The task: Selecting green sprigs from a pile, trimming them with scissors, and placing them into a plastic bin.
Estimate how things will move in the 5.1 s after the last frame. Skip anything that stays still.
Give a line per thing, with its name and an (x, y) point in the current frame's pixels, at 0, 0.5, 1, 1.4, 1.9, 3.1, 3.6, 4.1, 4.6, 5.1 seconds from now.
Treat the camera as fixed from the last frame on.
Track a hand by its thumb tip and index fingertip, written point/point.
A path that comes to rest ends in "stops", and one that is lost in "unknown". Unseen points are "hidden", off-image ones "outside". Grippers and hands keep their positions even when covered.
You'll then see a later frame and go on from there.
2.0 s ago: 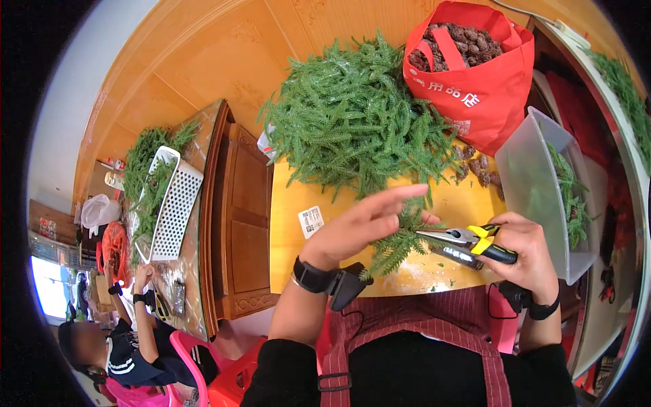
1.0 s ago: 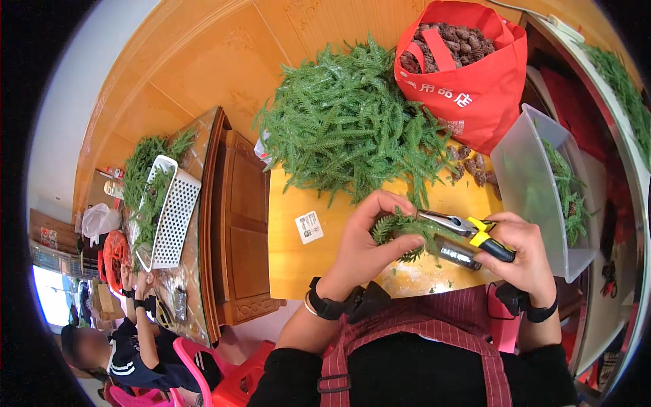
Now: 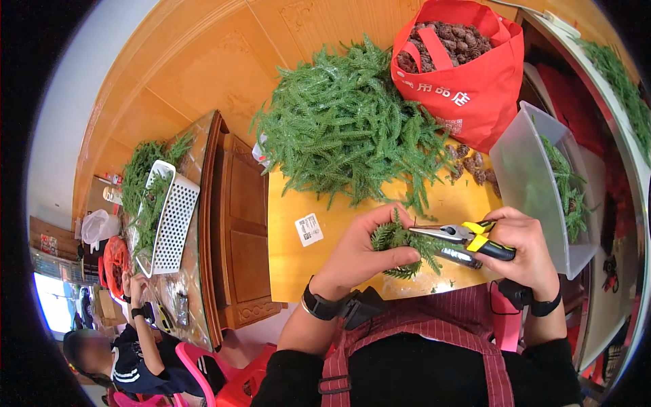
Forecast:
yellow and black needle-nose pliers: (469, 236) (469, 231) (467, 240) (467, 235) (464, 245) (466, 238) (462, 236) (465, 239) (455, 235) (442, 228)
green fir sprig with small pine cone: (404, 243) (393, 231) (404, 254) (390, 230) (403, 254) (404, 253) (393, 234) (403, 248) (398, 225) (403, 229)
left hand: (417, 255)/(409, 230) (403, 227)/(401, 214) (406, 245)/(405, 236) (403, 225)/(402, 215) (405, 247)/(405, 235) (407, 241)/(404, 235) (404, 227)/(402, 215) (409, 238)/(408, 231) (407, 224)/(408, 215) (413, 229)/(411, 225)
right hand: (477, 257)/(495, 248) (477, 261)/(491, 251) (477, 262)/(490, 250) (477, 262)/(494, 255) (473, 269)/(486, 258) (477, 258)/(490, 249) (470, 260)/(487, 258) (474, 256)/(489, 253) (459, 265)/(469, 264) (449, 258)/(452, 259)

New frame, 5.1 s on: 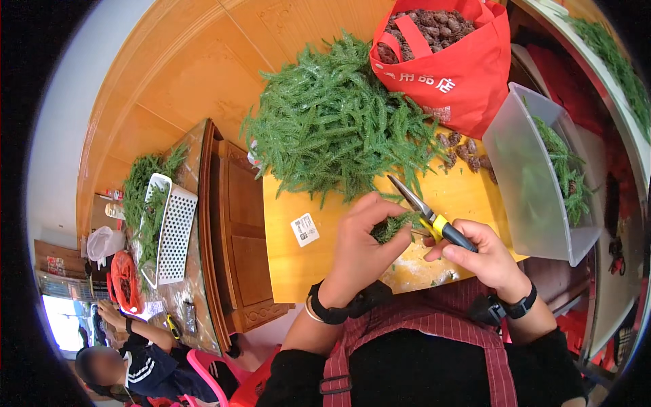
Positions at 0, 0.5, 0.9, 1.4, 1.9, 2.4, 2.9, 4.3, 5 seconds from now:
yellow and black needle-nose pliers: (434, 221) (435, 219) (434, 222) (455, 221) (457, 234) (459, 233) (458, 232) (461, 251) (469, 243)
green fir sprig with small pine cone: (393, 225) (398, 222) (400, 223) (398, 234) (389, 227) (391, 229) (389, 229) (391, 226) (378, 214)
left hand: (404, 224)/(401, 220) (409, 225)/(402, 215) (408, 224)/(401, 219) (397, 228)/(397, 221) (394, 229)/(394, 212) (397, 233)/(397, 214) (396, 230)/(396, 212) (399, 236)/(403, 214) (383, 223)/(379, 206)
right hand: (443, 251)/(446, 252) (440, 249)/(441, 250) (439, 247)/(449, 251) (465, 249)/(463, 245) (464, 262)/(476, 256) (464, 262)/(488, 254) (464, 261)/(488, 252) (480, 272)/(469, 278) (465, 285)/(471, 264)

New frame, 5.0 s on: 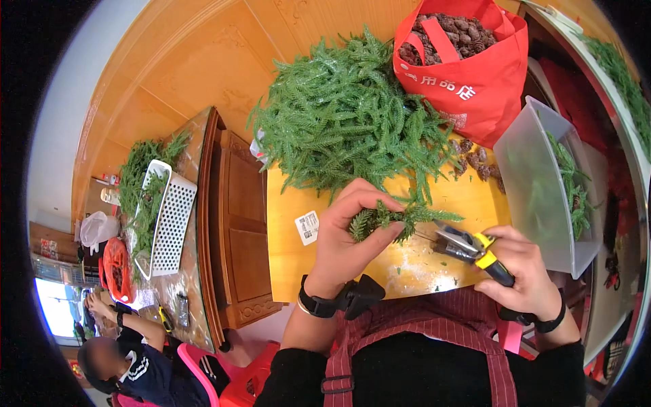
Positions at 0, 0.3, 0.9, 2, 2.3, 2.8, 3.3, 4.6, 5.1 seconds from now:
yellow and black needle-nose pliers: (480, 251) (469, 231) (472, 229) (482, 231) (483, 233) (474, 233) (477, 234) (485, 235) (482, 236)
green fir sprig with small pine cone: (395, 219) (390, 223) (395, 221) (418, 222) (418, 223) (412, 218) (413, 220) (419, 226) (416, 229)
left hand: (398, 228)/(396, 210) (399, 231)/(399, 215) (410, 228)/(406, 211) (393, 231)/(413, 223) (406, 230)/(410, 226) (416, 234)/(409, 227) (421, 231)/(407, 229) (406, 237)/(411, 232) (413, 242)/(406, 236)
right hand: (474, 293)/(480, 272) (474, 263)/(485, 243) (479, 253)/(492, 240) (483, 249)/(501, 234) (487, 247)/(505, 237) (472, 253)/(492, 242) (479, 252)/(498, 241) (496, 248)/(508, 239) (485, 252)/(498, 240)

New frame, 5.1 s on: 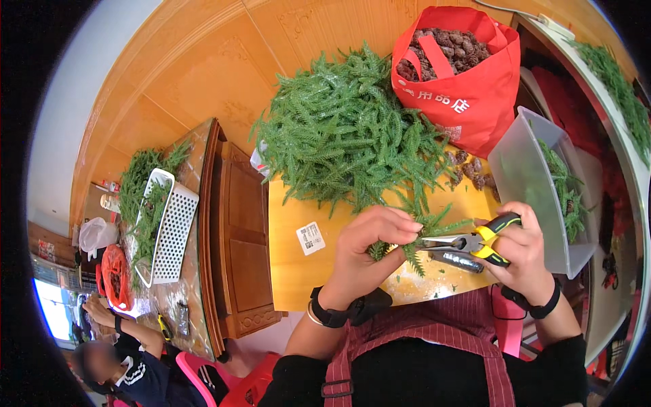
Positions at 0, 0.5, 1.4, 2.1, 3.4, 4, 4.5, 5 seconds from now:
yellow and black needle-nose pliers: (479, 242) (500, 216) hidden (470, 201) hidden hidden (476, 207) (476, 207)
green fir sprig with small pine cone: (416, 236) (416, 238) (577, 202) hidden hidden hidden hidden hidden
bunch of green fir sprigs: hidden hidden hidden hidden hidden (330, 144) (364, 204) (400, 219)
left hand: (414, 248)/(407, 242) (417, 247)/(416, 233) (589, 170)/(564, 151) (304, 168)/(294, 157) (341, 207)/(339, 194) (322, 204)/(319, 192) (331, 195)/(348, 180) (381, 216)/(380, 195)
right hand: (482, 257)/(494, 245) (492, 249)/(492, 228) (457, 237)/(459, 224) (475, 234)/(479, 223) (404, 210)/(400, 193) (333, 143)/(327, 132) (400, 211)/(396, 207) (428, 214)/(429, 199)

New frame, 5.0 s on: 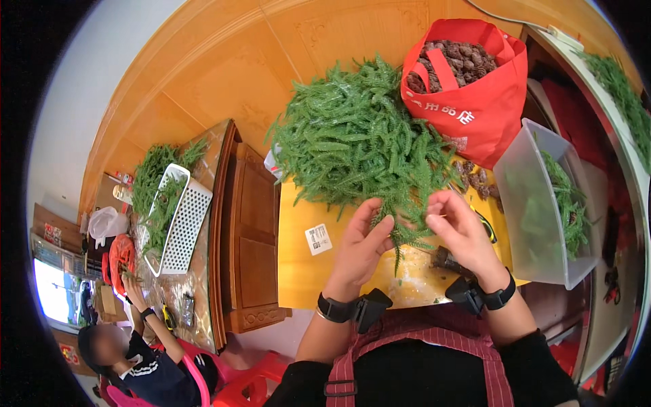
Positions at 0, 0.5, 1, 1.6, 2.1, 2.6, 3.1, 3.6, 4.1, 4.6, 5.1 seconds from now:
bunch of green fir sprigs: (404, 223) (416, 215) (433, 247) (437, 146) (433, 140) (430, 143) (430, 146) (431, 142) (434, 145) (433, 149) (431, 157)
left hand: (385, 220)/(386, 200) (410, 233)/(400, 216) (428, 246)/(434, 211) (424, 144)/(424, 125) (417, 137)/(423, 120) (421, 143)/(421, 125) (436, 153)/(432, 128) (421, 144)/(424, 123) (424, 143)/(426, 130) (425, 148)/(425, 137) (426, 153)/(422, 146)
right hand: (430, 220)/(431, 205) (430, 221)/(433, 211) (421, 239)/(410, 229) (445, 156)/(444, 131) (446, 148)/(447, 132) (441, 153)/(450, 136) (443, 152)/(443, 130) (446, 144)/(442, 129) (447, 151)/(450, 137) (449, 149)/(449, 139) (449, 156)/(445, 145)

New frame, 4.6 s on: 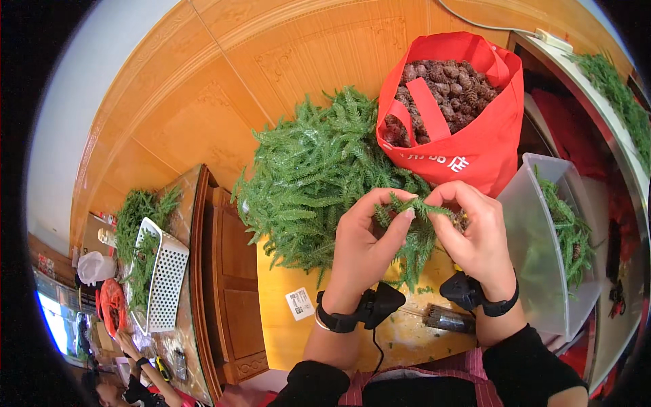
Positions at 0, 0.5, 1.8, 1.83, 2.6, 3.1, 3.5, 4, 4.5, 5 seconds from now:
bunch of green fir sprigs: (418, 216) (416, 225) (417, 244) (417, 244) (434, 266) (409, 213) (396, 207) (426, 204) (431, 214) (428, 211)
left hand: (408, 214)/(408, 200) (410, 220)/(404, 211) (409, 224)/(406, 218) (408, 224)/(406, 218) (432, 271)/(428, 265) (383, 200)/(396, 181) (375, 194)/(376, 182) (410, 213)/(410, 197) (415, 226)/(411, 215) (415, 221)/(404, 217)
right hand: (438, 214)/(438, 201) (438, 223)/(434, 211) (430, 266)/(421, 216) (426, 262)/(420, 219) (439, 266)/(443, 248) (436, 225)/(439, 197) (448, 208)/(446, 189) (437, 216)/(429, 192) (437, 219)/(434, 197) (436, 218)/(434, 189)

